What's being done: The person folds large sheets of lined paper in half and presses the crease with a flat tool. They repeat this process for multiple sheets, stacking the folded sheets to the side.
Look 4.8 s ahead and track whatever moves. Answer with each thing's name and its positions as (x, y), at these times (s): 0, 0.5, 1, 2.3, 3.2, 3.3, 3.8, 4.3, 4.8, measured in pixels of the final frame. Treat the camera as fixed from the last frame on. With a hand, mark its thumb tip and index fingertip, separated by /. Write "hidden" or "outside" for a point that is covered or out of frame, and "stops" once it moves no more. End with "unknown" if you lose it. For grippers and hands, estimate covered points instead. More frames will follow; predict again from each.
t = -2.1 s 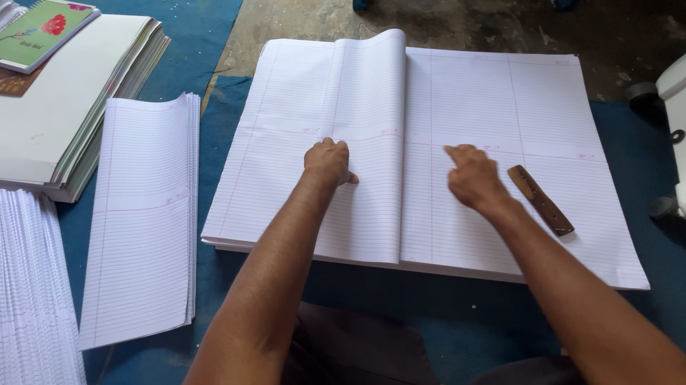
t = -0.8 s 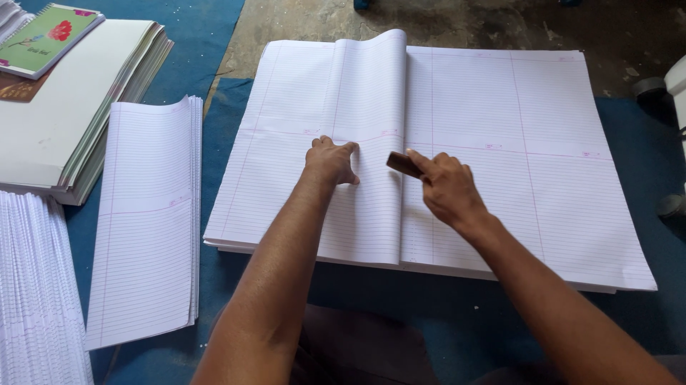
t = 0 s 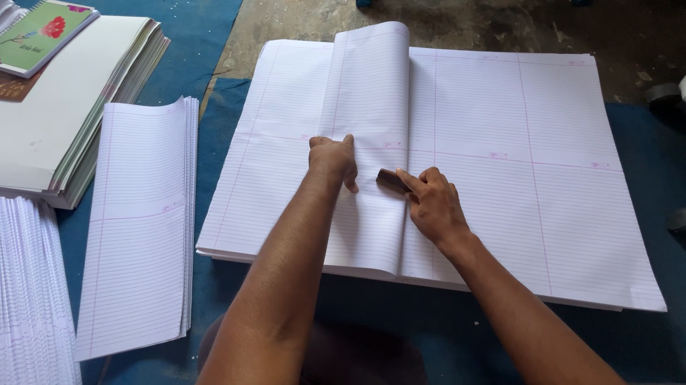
flat brown wooden creasing tool: (401, 185) (400, 148) (402, 118) (409, 63) (415, 57) (415, 61) (409, 88) (406, 110) (407, 132)
right hand: (409, 196)/(399, 173) (407, 159)/(401, 137) (408, 130)/(404, 110) (413, 77)/(416, 56) (419, 69)/(424, 51) (417, 76)/(424, 56) (411, 100)/(415, 79) (409, 122)/(411, 101) (409, 142)/(409, 120)

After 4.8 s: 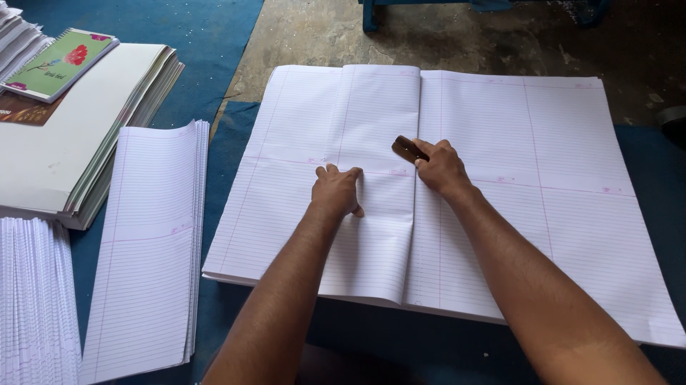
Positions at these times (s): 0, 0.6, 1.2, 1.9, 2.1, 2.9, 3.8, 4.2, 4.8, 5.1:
flat brown wooden creasing tool: (414, 153) (414, 180) (413, 204) (414, 232) (414, 238) (413, 289) (418, 322) (420, 317) (564, 266) (680, 270)
left hand: (362, 216)/(361, 170) (361, 216)/(364, 175) (368, 234)/(363, 175) (368, 230)/(360, 181) stops
right hand: (416, 162)/(416, 141) (416, 184)/(413, 163) (415, 206)/(411, 183) (415, 227)/(408, 204) (414, 233)/(408, 210) (419, 276)/(403, 251) (422, 304)/(401, 280) (424, 301)/(403, 274) (545, 251)/(535, 222) (647, 247)/(644, 216)

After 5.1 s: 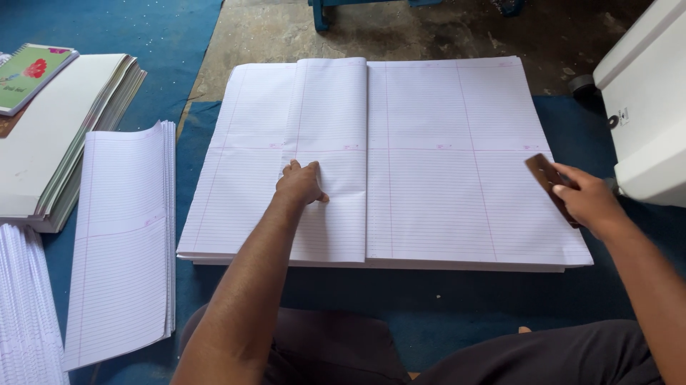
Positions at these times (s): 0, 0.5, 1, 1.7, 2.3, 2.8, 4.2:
flat brown wooden creasing tool: (552, 186) (589, 220) (590, 227) stops
folded bunch of lined sheets: (329, 153) (330, 153) (330, 153) (327, 153) (321, 153) (356, 133) (388, 163)
left hand: (329, 201)/(316, 162) (328, 201)/(315, 164) (316, 195)/(324, 176) (370, 195)/(349, 182) (350, 182)/(343, 173) (362, 141)/(365, 143) (365, 204)/(353, 201)
right hand: (556, 189)/(553, 165) (586, 220)/(589, 203) (591, 219)/(593, 208) (521, 185)/(524, 171) (488, 196)/(487, 183) (475, 201)/(471, 188) (432, 217)/(434, 212)

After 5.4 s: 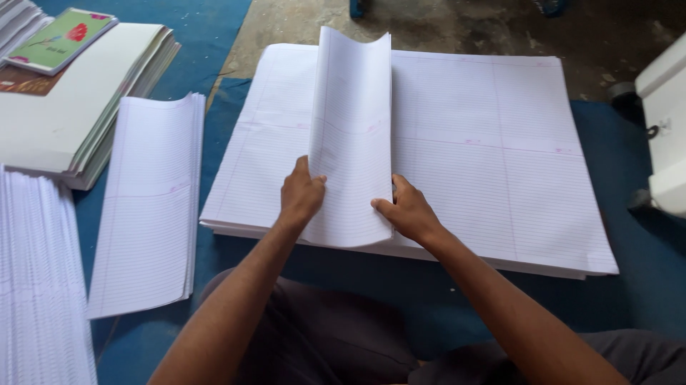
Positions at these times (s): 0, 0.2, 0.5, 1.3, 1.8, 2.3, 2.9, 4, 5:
folded bunch of lined sheets: (352, 139) (319, 128) (270, 123) (141, 163) (133, 198) (143, 202) (144, 203) (150, 202) (153, 200)
left hand: (324, 177)/(311, 163) (291, 169)/(278, 154) (237, 166)/(222, 150) (106, 215)/(88, 199) (97, 248)/(78, 234) (109, 249)/(91, 235) (116, 253)/(82, 246) (112, 256)/(98, 261) (152, 200)/(123, 177)
right hand: (373, 201)/(383, 184) (341, 192)/(352, 176) (289, 186)/(303, 167) (160, 228)/(178, 209) (152, 267)/(173, 245) (161, 275)/(182, 252) (172, 278)/(191, 257) (135, 277)/(196, 262) (199, 173)/(208, 168)

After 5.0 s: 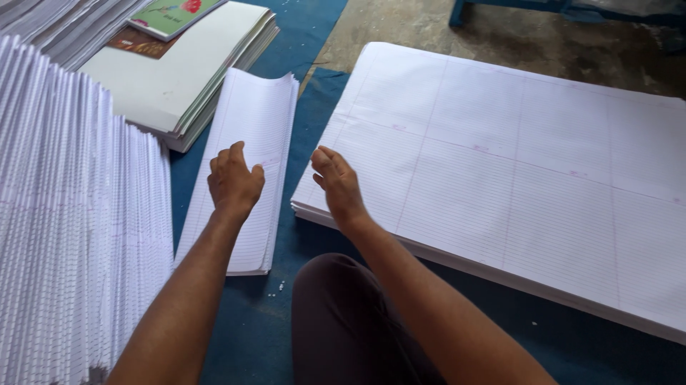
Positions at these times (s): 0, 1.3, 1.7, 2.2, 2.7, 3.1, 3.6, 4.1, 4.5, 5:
left hand: (259, 171)/(239, 145) (515, 226)/(513, 218) (567, 249)/(568, 240) (614, 310)/(613, 285) (634, 317)/(634, 296) (667, 329)/(670, 307) outside/(676, 312) outside outside outside
right hand: (320, 153)/(317, 150) (612, 230)/(607, 220) outside outside outside outside outside outside outside outside

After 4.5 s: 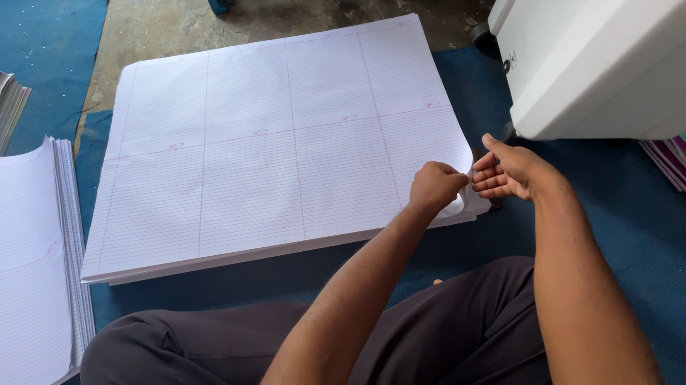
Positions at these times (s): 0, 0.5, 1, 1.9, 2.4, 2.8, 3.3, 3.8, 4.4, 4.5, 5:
left hand: (468, 179)/(462, 184) (465, 180)/(459, 188) (463, 169)/(460, 182) (438, 149)/(439, 155) (414, 128)/(420, 138) (405, 112)/(416, 121) (394, 105)/(406, 115) (403, 99)/(411, 109) (425, 102)/(415, 111) stops
right hand: (489, 135)/(476, 168) (485, 143)/(487, 165) (473, 167)/(476, 181) (456, 190)/(472, 203) (437, 209)/(448, 210) (455, 211)/(467, 214) (463, 213)/(480, 219) stops

